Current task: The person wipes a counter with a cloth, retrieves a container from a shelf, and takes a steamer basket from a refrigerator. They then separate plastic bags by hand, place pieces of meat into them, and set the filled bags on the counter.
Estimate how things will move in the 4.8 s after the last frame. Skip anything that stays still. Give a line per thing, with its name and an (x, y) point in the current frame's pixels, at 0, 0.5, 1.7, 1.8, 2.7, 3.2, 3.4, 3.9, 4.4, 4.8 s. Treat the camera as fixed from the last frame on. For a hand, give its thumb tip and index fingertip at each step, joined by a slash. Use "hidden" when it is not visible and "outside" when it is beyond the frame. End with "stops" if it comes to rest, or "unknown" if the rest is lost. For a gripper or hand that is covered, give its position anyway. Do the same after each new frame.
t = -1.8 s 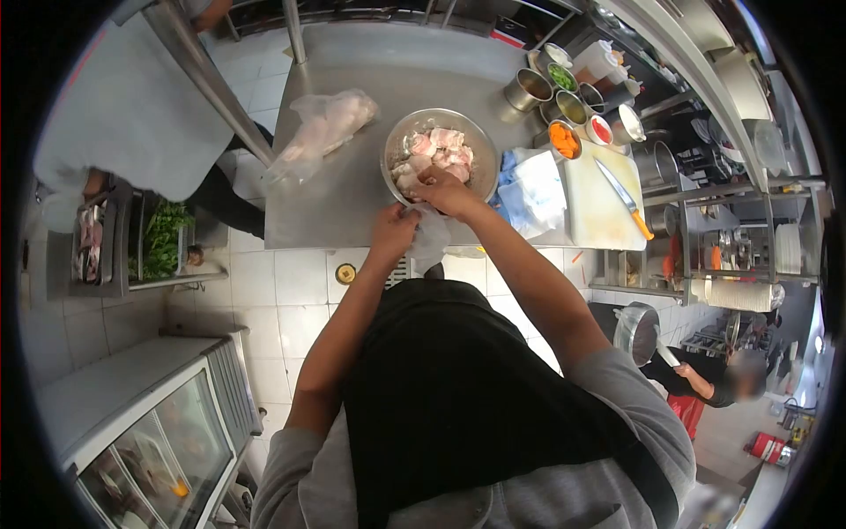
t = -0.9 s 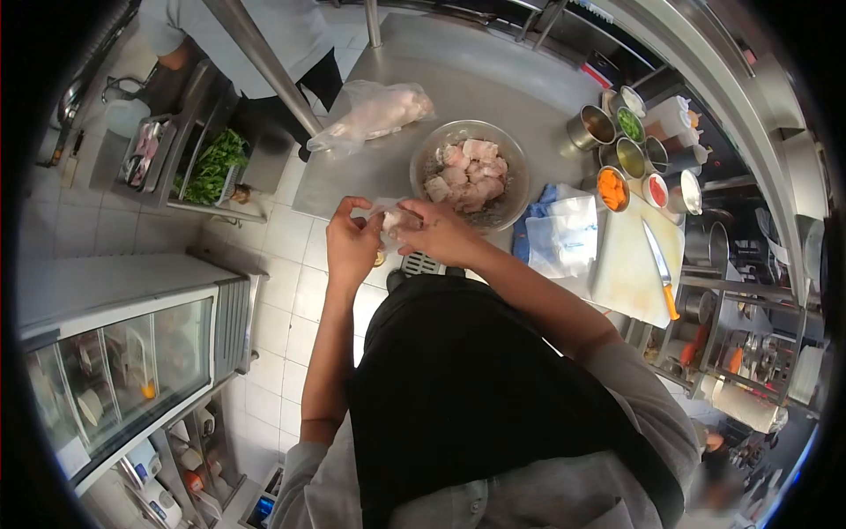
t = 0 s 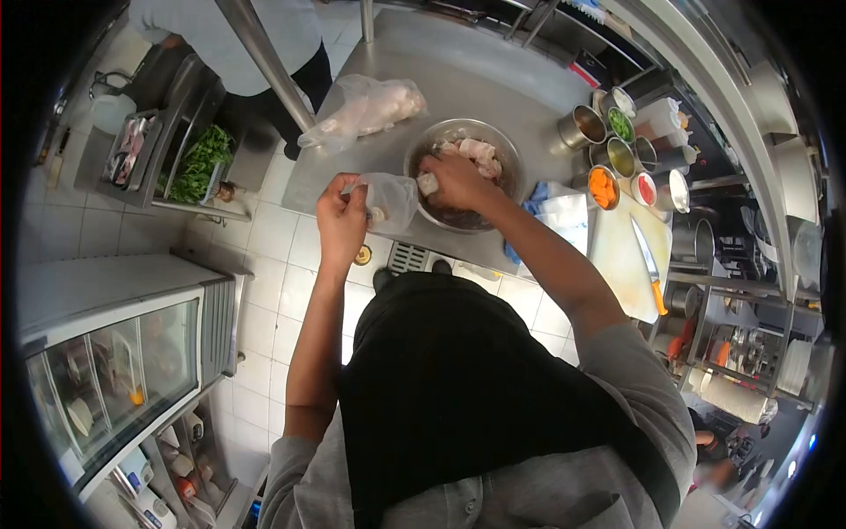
clear plastic bag: (385, 201) (383, 199) (421, 225) (421, 224) (385, 198) (376, 217) (382, 211) (388, 169) stops
raw chicken piece: hidden hidden (482, 160) (484, 160) (469, 173) (380, 218) hidden hidden hidden hidden
raw chicken piece: hidden hidden hidden hidden hidden hidden hidden (479, 155) (481, 157) (413, 180)
left hand: (364, 182)/(367, 181) (368, 177)/(369, 175) (418, 204)/(426, 186) (418, 199)/(425, 182) (372, 168)/(373, 173) (373, 193)/(375, 190) (366, 177)/(367, 175) (369, 135)/(375, 136) (378, 158)/(371, 153) (381, 147)/(386, 157)
right hand: (437, 194)/(428, 167) (424, 196)/(404, 167) (513, 186)/(486, 159) (512, 186)/(485, 160) (485, 170)/(470, 145) (382, 204)/(369, 215) (406, 209)/(398, 207) (495, 169)/(490, 148) (499, 168)/(506, 144) (434, 164)/(411, 156)

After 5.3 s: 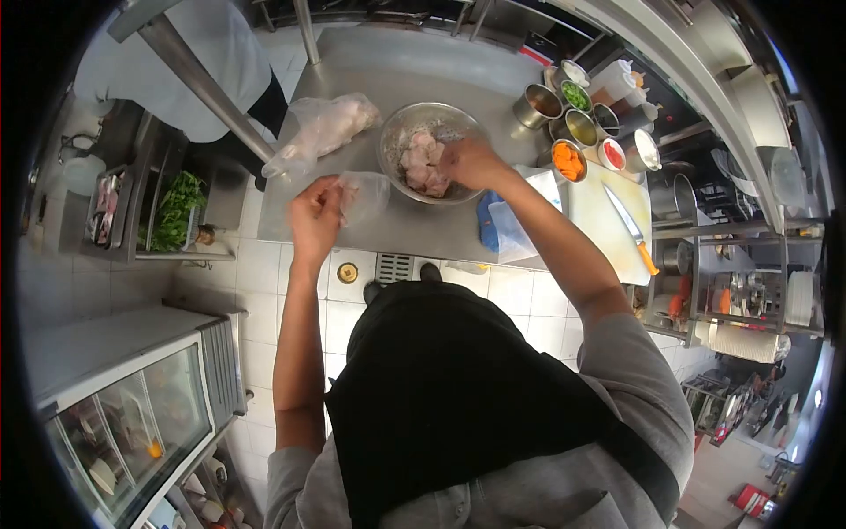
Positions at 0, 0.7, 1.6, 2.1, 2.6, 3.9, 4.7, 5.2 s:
clear plastic bag: (361, 198) (384, 195) (372, 195) (375, 195) (371, 194) (358, 198) (366, 200) (368, 199)
raw chicken piece: (435, 180) (441, 178) (463, 152) (467, 154) (482, 141) (354, 200) hidden hidden
left hand: (340, 181)/(347, 180) (382, 177)/(386, 173) (355, 175)/(363, 171) (358, 172)/(365, 171) (356, 170)/(362, 170) (335, 176)/(341, 174) (399, 190)/(400, 177) (404, 194)/(404, 176)
right hand: (424, 166)/(441, 158) (441, 165)/(447, 157) (483, 140)/(458, 127) (485, 137)/(466, 135) (485, 131)/(474, 117) (441, 168)/(444, 160) (418, 176)/(431, 164) (416, 175)/(427, 164)

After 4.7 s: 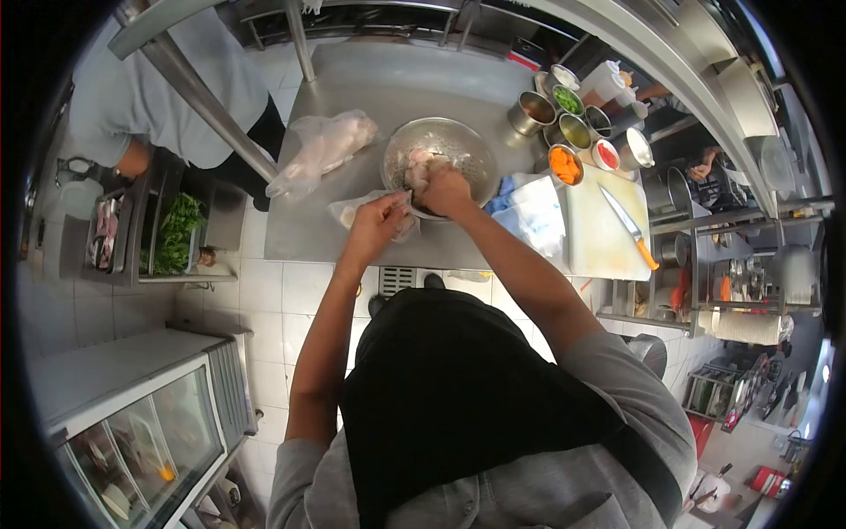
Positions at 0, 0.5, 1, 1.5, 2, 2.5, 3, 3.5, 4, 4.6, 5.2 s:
clear plastic bag: (373, 216) (374, 215) (386, 215) (376, 220) (344, 218) (337, 232) (337, 170) (344, 180) (330, 170) stops
raw chicken piece: (422, 189) (422, 188) (448, 177) (393, 222) (341, 215) hidden hidden hidden hidden hidden hidden
raw chicken piece: hidden hidden hidden hidden hidden (422, 158) (422, 158) (422, 158) (419, 155) (418, 155) (499, 144)
left hand: (405, 204)/(405, 191) (409, 208)/(409, 190) (378, 198)/(377, 191) (376, 199)/(381, 200) (328, 195)/(333, 191) (308, 227)/(311, 222) (297, 171)/(301, 174) (306, 143)/(309, 145) (378, 181)/(366, 176) (415, 182)/(405, 183) (407, 166)/(393, 152)
right hand: (420, 190)/(433, 177) (419, 188)/(429, 177) (454, 152)/(431, 156) (397, 207)/(376, 209) (353, 206)/(346, 206) (369, 241)/(366, 236) (365, 170)/(359, 160) (455, 184)/(456, 178) (418, 153)/(428, 147) (416, 161)/(427, 154) (518, 134)/(496, 126)

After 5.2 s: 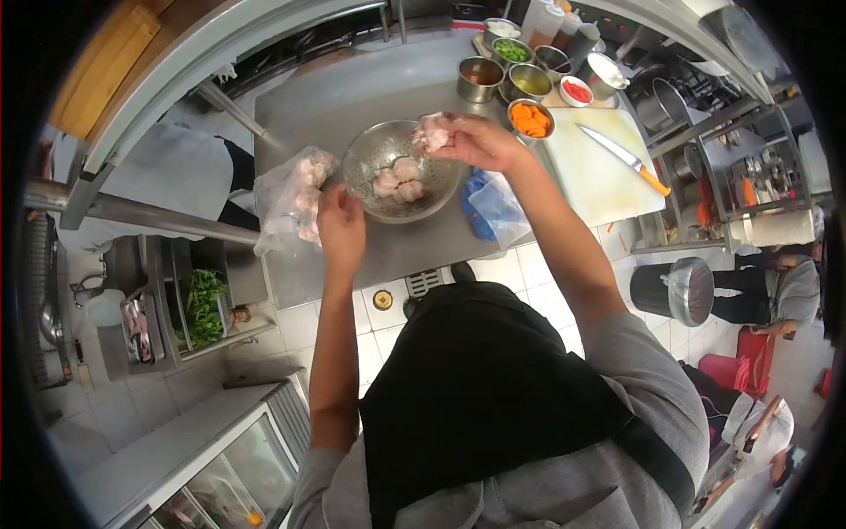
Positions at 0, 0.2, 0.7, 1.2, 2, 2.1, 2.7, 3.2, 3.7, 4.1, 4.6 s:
raw chicken piece: (432, 134) (490, 149) (518, 215) (528, 209) hidden hidden hidden hidden hidden hidden hidden
raw chicken drumstick piece: (386, 183) (386, 183) (387, 171) (387, 169) (353, 186) (351, 192) (347, 210) (357, 202) (376, 186) (353, 201) (360, 203)
raw chicken piece: (408, 190) (408, 190) (408, 190) (408, 190) (401, 196) (400, 196) (404, 189) (423, 157) (430, 174) (417, 187) (426, 180)
left hand: (356, 191)/(341, 182) (379, 177)/(374, 160) (392, 178)/(395, 161) (394, 179)/(392, 163) (341, 190)/(345, 164) (341, 195)/(344, 170) (333, 194)/(337, 183) (346, 179)/(351, 168) (380, 166)/(381, 157) (348, 178)/(353, 168) (370, 185)/(369, 172)
right hand: (448, 115)/(425, 116) (489, 130)/(475, 134) (513, 205)/(506, 209) (525, 199)/(515, 201) (411, 196)/(414, 180) (407, 190)/(407, 187) (404, 186)/(402, 182) (445, 137)/(422, 135) (433, 167)/(426, 158) (415, 187)/(410, 183) (430, 180)/(417, 161)

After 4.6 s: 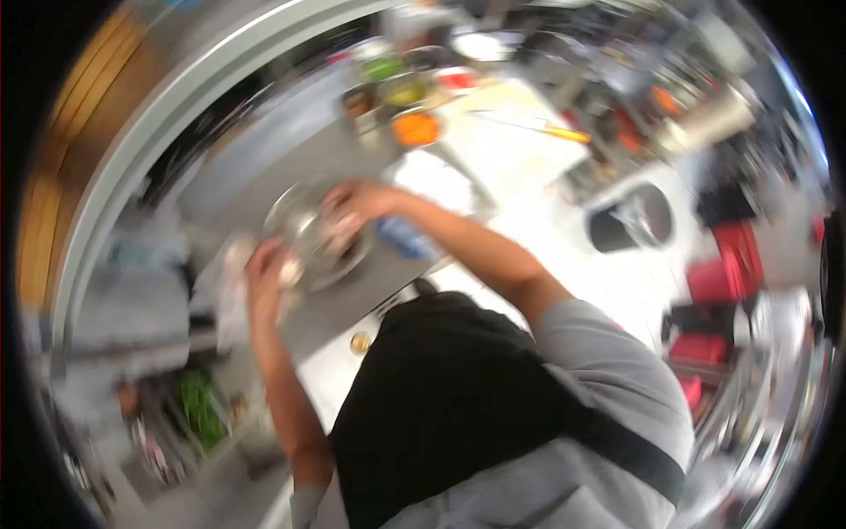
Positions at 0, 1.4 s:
raw chicken drumstick piece: (287, 270) (339, 238)
raw chicken piece: (338, 225) (420, 243)
left hand: (289, 250)/(286, 238) (345, 244)/(347, 226)
right hand: (342, 224)/(325, 211) (421, 224)/(407, 224)

